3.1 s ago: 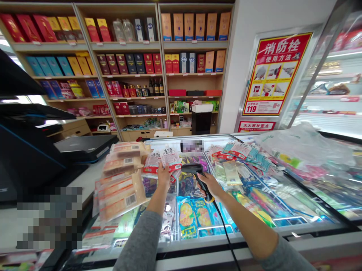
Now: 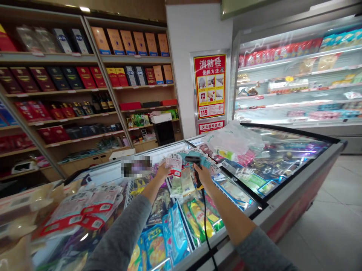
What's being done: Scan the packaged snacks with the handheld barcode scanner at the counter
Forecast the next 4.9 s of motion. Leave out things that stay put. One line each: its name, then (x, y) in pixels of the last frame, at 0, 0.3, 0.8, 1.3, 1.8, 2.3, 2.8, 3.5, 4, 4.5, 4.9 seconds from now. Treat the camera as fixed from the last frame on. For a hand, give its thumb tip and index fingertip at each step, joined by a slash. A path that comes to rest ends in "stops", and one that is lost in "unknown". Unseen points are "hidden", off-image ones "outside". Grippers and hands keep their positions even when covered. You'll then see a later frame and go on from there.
black handheld barcode scanner: (195, 165) (166, 174) (139, 194) (136, 200) (136, 199) (136, 198) (111, 197) (160, 169) (193, 159) (189, 160) (167, 174)
red and white snack packet: (174, 165) (138, 179) (115, 188) (117, 188) (119, 188) (120, 188) (91, 195) (87, 202) stops
teal snack packet: (192, 156) (192, 156) (192, 156) (192, 156) (192, 156) (192, 156) (192, 156) (192, 156) (181, 158) (160, 169) (135, 183)
left hand: (175, 164)/(172, 162) (140, 183)/(137, 178) (118, 197)/(111, 188) (119, 199)/(113, 188) (119, 199)/(113, 188) (119, 199)/(113, 189) (85, 198)/(79, 193) (140, 181)/(139, 176) (178, 161)/(175, 157) unknown
right hand: (191, 162)/(195, 169) (162, 173)/(167, 180) (134, 196)/(143, 201) (132, 204)/(142, 207) (131, 205)/(141, 209) (133, 203)/(142, 207) (103, 197)/(115, 203) (155, 169)/(162, 176) (190, 159)/(193, 167) (186, 160)/(190, 168) (164, 174)/(170, 181)

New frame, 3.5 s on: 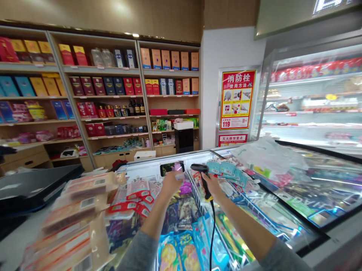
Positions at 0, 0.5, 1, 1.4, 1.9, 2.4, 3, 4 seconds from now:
black handheld barcode scanner: (202, 172) (231, 168) (228, 169) (208, 179) (182, 196) (183, 199) (184, 198) (163, 192)
teal snack packet: (215, 167) (214, 166) (197, 174) (179, 181) (159, 186) (160, 186) (160, 187) (138, 190)
left hand: (183, 181)/(183, 176) (211, 169)/(208, 164) unknown
right hand: (199, 172)/(202, 180) (228, 169)/(231, 177) (225, 168)/(228, 177) (207, 179)/(210, 186) (181, 200)/(185, 206) (183, 203)/(186, 209) (183, 203)/(188, 208) (160, 192)/(166, 199)

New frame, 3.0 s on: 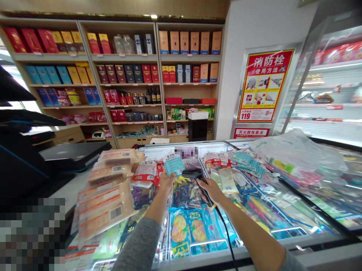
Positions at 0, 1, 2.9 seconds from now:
black handheld barcode scanner: (196, 177) (177, 169) (241, 164)
teal snack packet: (174, 165) (157, 166) (141, 169)
teal snack packet: (241, 157) (241, 157) (196, 160)
left hand: (179, 172)/(174, 165) (157, 170)/(159, 164) (194, 159)/(192, 157)
right hand: (195, 180)/(199, 186) (174, 168)/(179, 175) (238, 162)/(240, 170)

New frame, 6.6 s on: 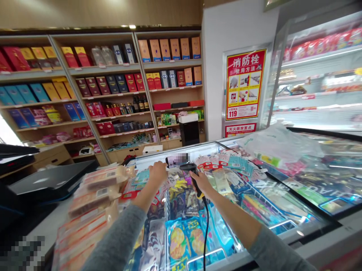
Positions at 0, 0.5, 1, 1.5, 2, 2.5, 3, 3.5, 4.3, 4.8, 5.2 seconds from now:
black handheld barcode scanner: (192, 172) (231, 161) (230, 160) (202, 175) (183, 194) (183, 195) (184, 194) (182, 193) (179, 174) (227, 162) (229, 160)
red and white snack packet: (204, 163) (204, 163) (190, 169) (171, 177) (160, 179) (160, 177) (161, 176) (159, 179) (136, 183) (137, 178) (137, 178)
red and white snack packet: hidden hidden hidden (212, 164) (212, 164) (212, 164) (212, 164) (212, 164) (212, 164) (212, 163) (202, 165)
left hand: (164, 171)/(166, 167) (204, 162)/(200, 160) unknown
right hand: (189, 172)/(192, 178) (226, 162)/(231, 169) (226, 161)/(230, 169) (201, 177)/(205, 183) (181, 199)/(188, 203) (181, 201)/(187, 205) (182, 201)/(188, 205) (181, 197)/(186, 202) (175, 173)/(179, 180) (223, 163)/(227, 170) (224, 161)/(229, 168)

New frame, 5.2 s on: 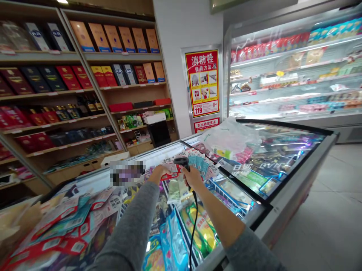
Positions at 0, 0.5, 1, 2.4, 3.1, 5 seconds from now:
black handheld barcode scanner: (183, 165) (170, 171) (118, 217) (115, 224) (114, 222) (192, 161)
red and white snack packet: (155, 177) (135, 186) (85, 217) hidden (90, 213) (62, 211)
right hand: (179, 166)/(183, 174) (166, 172)/(171, 179) (113, 220)/(125, 223) (108, 236)/(127, 233) (107, 233)/(124, 231) (189, 161)/(192, 168)

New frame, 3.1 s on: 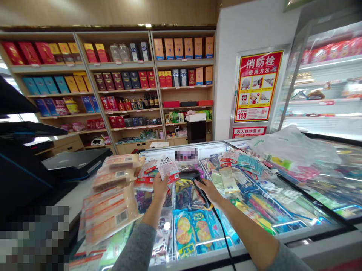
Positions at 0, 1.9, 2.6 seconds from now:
black handheld barcode scanner: (193, 178) (248, 157) (198, 171)
red and white snack packet: (168, 170) (151, 163) (151, 163)
red and white snack packet: (229, 158) hidden (172, 172)
right hand: (193, 181)/(196, 187) (246, 155)/(247, 163) (196, 170)/(200, 178)

